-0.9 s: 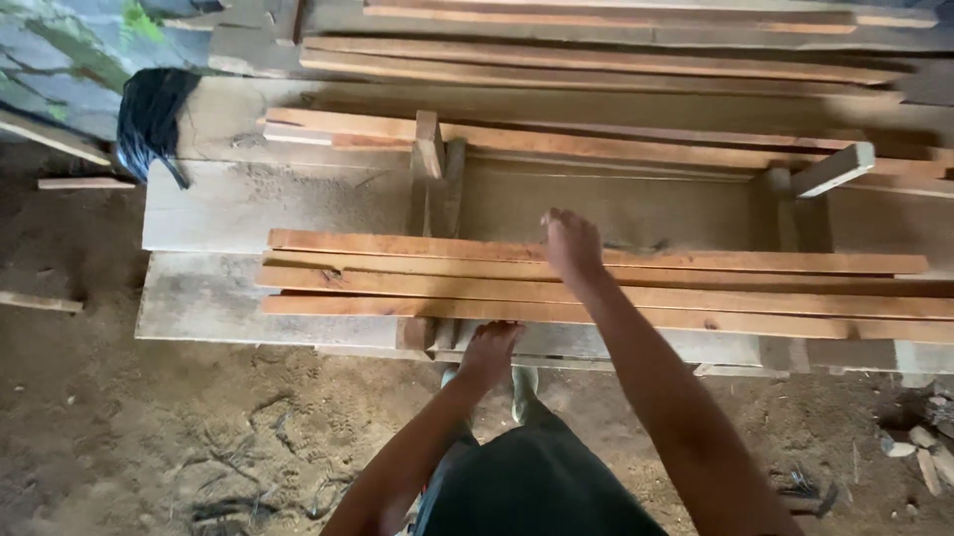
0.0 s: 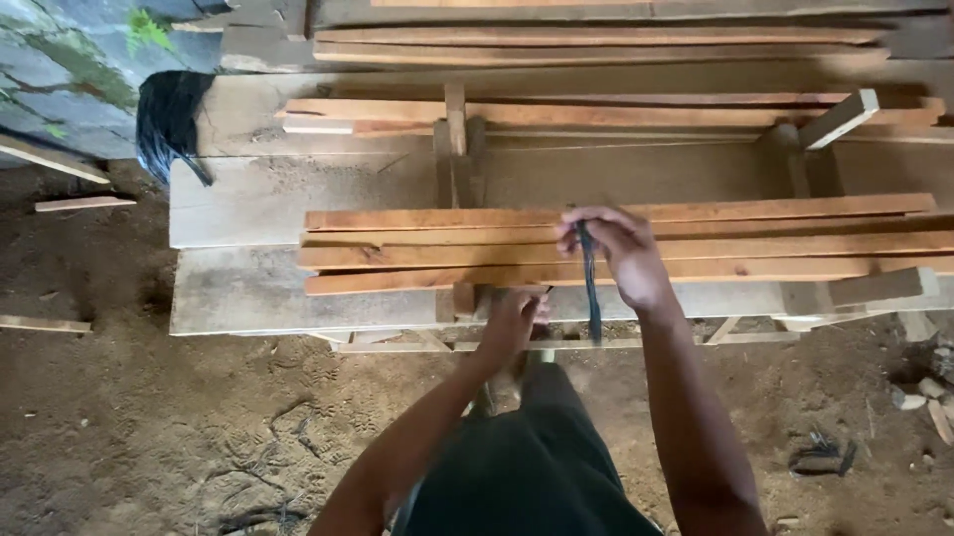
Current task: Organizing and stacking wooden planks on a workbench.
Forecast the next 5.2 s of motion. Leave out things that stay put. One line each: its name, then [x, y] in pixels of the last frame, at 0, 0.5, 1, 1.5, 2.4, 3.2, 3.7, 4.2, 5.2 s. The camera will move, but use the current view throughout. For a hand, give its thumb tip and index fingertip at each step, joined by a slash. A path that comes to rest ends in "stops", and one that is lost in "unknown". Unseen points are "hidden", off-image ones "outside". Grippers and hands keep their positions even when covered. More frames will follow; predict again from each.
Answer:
black plastic tie strap: [587, 262] [557, 211] [520, 206] [535, 172] [528, 179] [542, 185] [537, 196] [537, 209] [535, 201]
left hand: [544, 303]/[548, 312] [537, 296]/[527, 282] [517, 186]/[517, 197] [540, 173]/[531, 176] [532, 176]/[522, 178] [548, 180]/[542, 187] [532, 187]/[537, 203] [523, 184]/[531, 205] [535, 183]/[529, 184]
right hand: [586, 217]/[565, 214] [552, 194]/[542, 198] [532, 192]/[535, 199] [531, 158]/[521, 160] [538, 167]/[537, 159] [543, 152]/[539, 172] [540, 163]/[547, 182] [543, 182]/[548, 191] [549, 202]/[545, 196]

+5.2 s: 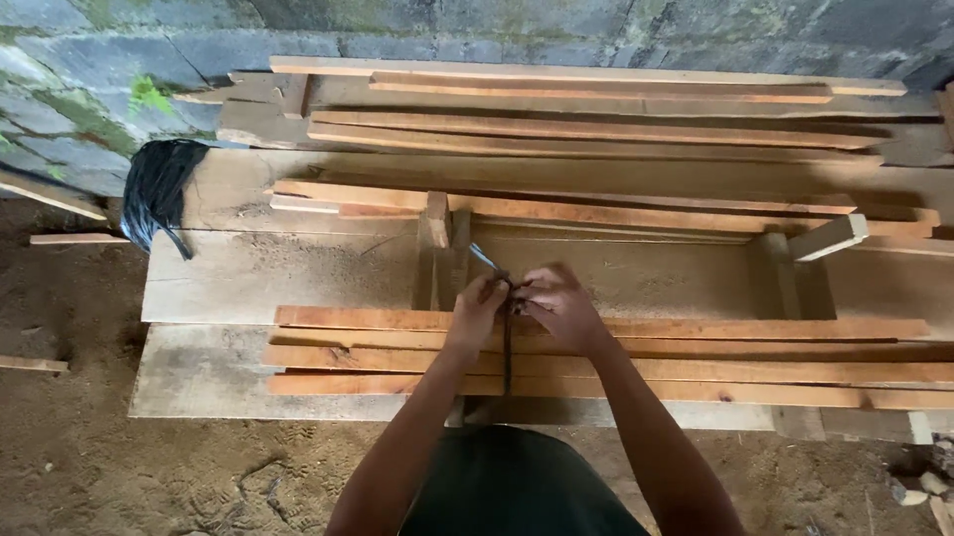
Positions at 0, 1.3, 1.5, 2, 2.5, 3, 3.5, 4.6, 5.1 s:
left hand: [509, 282]/[505, 276] [534, 281]/[512, 297] [531, 286]/[506, 312] [519, 289]/[515, 285] [511, 282]/[507, 294] [507, 278]/[497, 294] [506, 269]/[503, 283] [497, 275]/[490, 286] [499, 279]/[493, 290]
right hand: [522, 306]/[518, 299] [527, 280]/[533, 278] [531, 274]/[540, 275] [533, 268]/[534, 271] [523, 280]/[526, 284] [511, 251]/[531, 255] [521, 272]/[526, 278] [508, 282]/[516, 283] [507, 258]/[516, 261]

